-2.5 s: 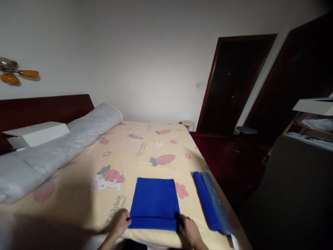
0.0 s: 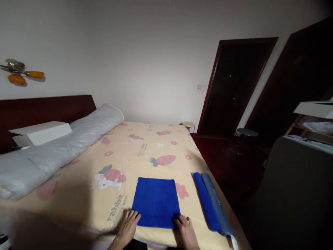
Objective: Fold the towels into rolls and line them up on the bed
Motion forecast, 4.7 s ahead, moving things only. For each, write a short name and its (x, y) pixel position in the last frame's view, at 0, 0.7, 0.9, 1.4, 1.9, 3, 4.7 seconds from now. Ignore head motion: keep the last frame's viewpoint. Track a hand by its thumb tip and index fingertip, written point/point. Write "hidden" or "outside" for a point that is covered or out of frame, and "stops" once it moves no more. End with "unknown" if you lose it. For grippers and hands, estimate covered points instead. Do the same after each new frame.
left hand: (132, 225)/(141, 216) (147, 223)/(153, 208) (145, 221)/(150, 210) (150, 218)/(152, 213) (151, 219)/(155, 209) (140, 205)/(143, 195) (135, 219)/(145, 214)
right hand: (179, 227)/(173, 221) (162, 225)/(157, 212) (163, 226)/(161, 213) (160, 221)/(158, 213) (160, 220)/(158, 210) (173, 207)/(173, 199) (178, 225)/(174, 218)

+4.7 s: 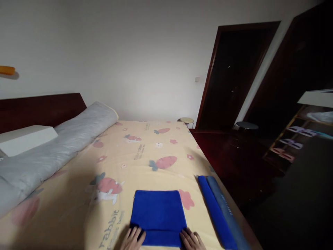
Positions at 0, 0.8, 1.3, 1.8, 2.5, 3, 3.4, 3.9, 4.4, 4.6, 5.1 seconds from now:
blue towel: (158, 217) (158, 220) (157, 222) (158, 220) (157, 224) (157, 224) (156, 225) (156, 225) (156, 225) (156, 221) (157, 214)
left hand: (134, 240)/(145, 231) (146, 239)/(155, 222) (151, 246)/(153, 227) (138, 239)/(150, 228) (142, 243)/(150, 228) (136, 240)/(144, 222) (134, 229)/(137, 214) (135, 225)/(137, 210) (139, 246)/(150, 230) (137, 238)/(148, 223) (140, 218)/(146, 208)
right hand: (185, 244)/(180, 235) (167, 246)/(161, 227) (170, 246)/(171, 227) (177, 242)/(170, 230) (165, 244)/(162, 230) (171, 237)/(167, 222) (175, 228)/(175, 216) (176, 227)/(176, 214) (184, 245)/(174, 230) (180, 233)/(172, 223) (177, 218)/(171, 203)

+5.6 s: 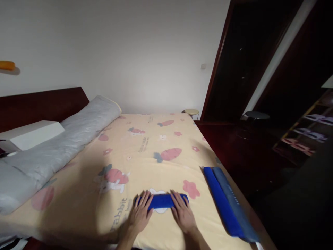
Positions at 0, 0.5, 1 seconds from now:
blue towel: (162, 201) (160, 200) (173, 218)
left hand: (152, 209)/(155, 195) (140, 209)/(146, 196) (168, 231)/(165, 217)
right hand: (172, 209)/(169, 195) (181, 203)/(173, 192) (180, 213)/(173, 199)

